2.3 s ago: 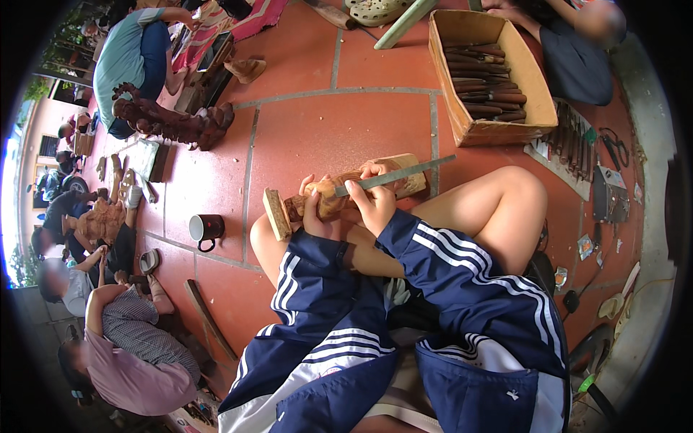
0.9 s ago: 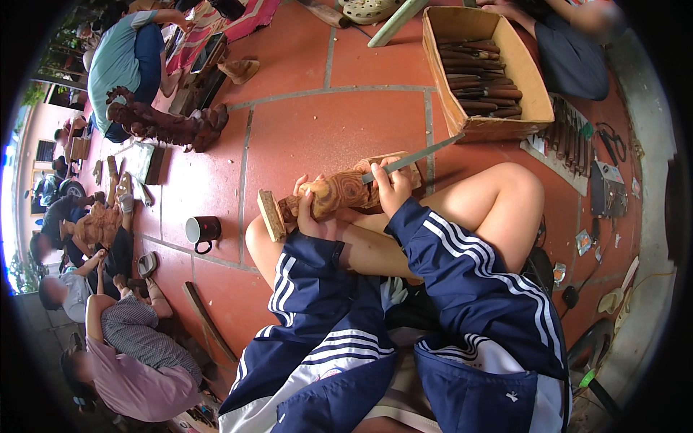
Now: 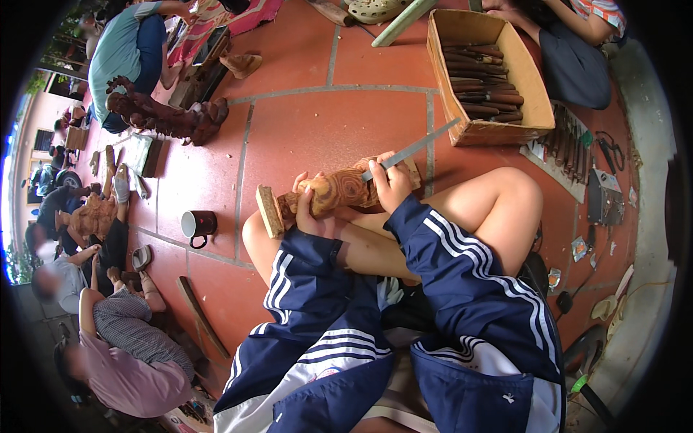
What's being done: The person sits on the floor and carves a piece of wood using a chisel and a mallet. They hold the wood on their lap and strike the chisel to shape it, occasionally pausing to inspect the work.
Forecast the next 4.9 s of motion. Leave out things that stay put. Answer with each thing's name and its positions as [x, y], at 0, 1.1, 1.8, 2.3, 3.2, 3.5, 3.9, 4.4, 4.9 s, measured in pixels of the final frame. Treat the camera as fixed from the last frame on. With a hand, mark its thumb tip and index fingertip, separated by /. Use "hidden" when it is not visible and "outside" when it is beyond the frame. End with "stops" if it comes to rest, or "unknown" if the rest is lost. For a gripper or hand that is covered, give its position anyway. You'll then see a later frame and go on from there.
right hand: [373, 164]/[378, 169] [377, 164]/[380, 166] [382, 157]/[384, 164] [380, 161]/[375, 155] [383, 157]/[377, 153] [382, 157]/[376, 153] [380, 159]/[377, 152] [379, 160]/[386, 153] [390, 151]/[384, 157]

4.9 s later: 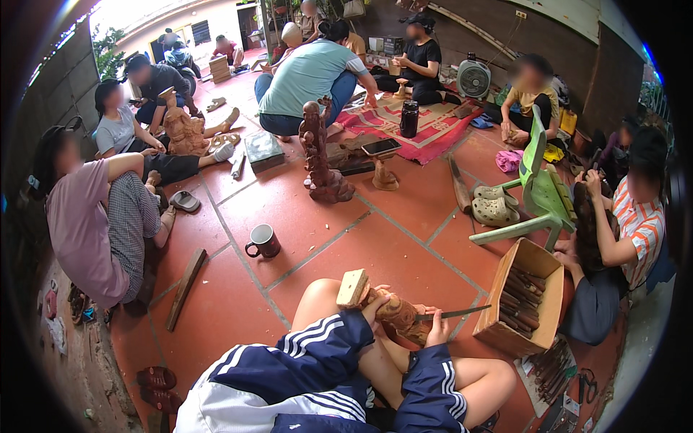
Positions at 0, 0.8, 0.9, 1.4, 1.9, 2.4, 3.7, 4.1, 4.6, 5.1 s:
flat steel chisel: [454, 313] [452, 318] [451, 318] [452, 320] [452, 320] [452, 320] [433, 293] [436, 297] [448, 301] [435, 295]
right hand: [438, 311]/[430, 313] [428, 314]/[428, 314] [427, 315]/[426, 317] [427, 313]/[423, 321] [427, 314]/[427, 314] [432, 314]/[430, 310] [416, 290]/[419, 290] [415, 294]/[420, 294] [424, 299]/[425, 301] [416, 292]/[420, 296]

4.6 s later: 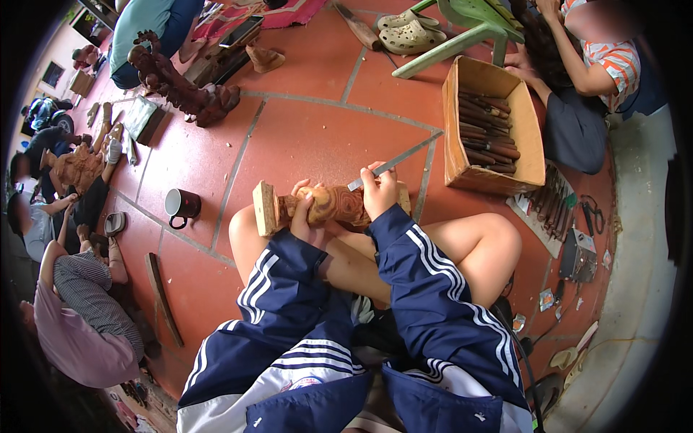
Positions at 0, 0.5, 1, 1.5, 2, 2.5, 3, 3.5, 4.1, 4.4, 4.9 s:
carved light wooden figurine: [336, 206] [335, 204] [338, 203] [340, 202] [337, 203] [335, 204] [324, 205] stops
flat steel chisel: [396, 160] [376, 160] [416, 172] [512, 207] [497, 213] [409, 177] [361, 156] [357, 153] [362, 155] [350, 148] [365, 154]
right hand: [365, 170]/[369, 172] [351, 167]/[359, 169] [428, 155]/[421, 167] [544, 240]/[524, 279] [527, 243]/[505, 281] [407, 182]/[385, 201] [328, 174]/[323, 177] [322, 181]/[322, 184] [328, 176]/[329, 181] [319, 179]/[322, 184] [329, 173]/[329, 181]

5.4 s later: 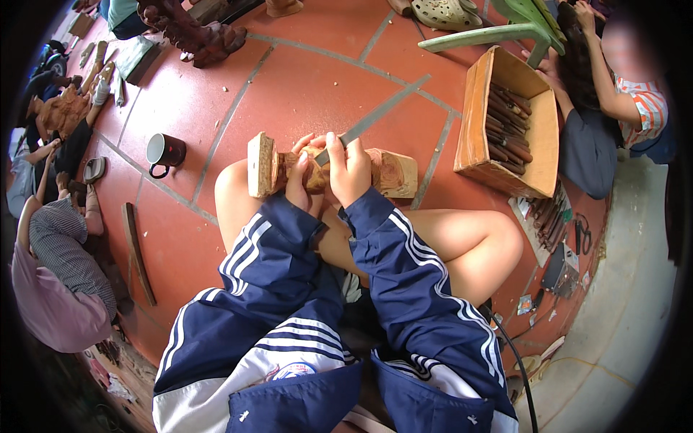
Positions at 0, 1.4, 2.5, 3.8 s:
flat steel chisel: [371, 118] [366, 112] [361, 105] [350, 103]
left hand: [304, 155]/[312, 136] [318, 166]/[310, 127] [293, 164]/[303, 126] [299, 165]/[302, 128]
right hand: [333, 137]/[332, 142] [343, 122]/[333, 131] [327, 131]/[330, 138] [330, 125]/[326, 134]

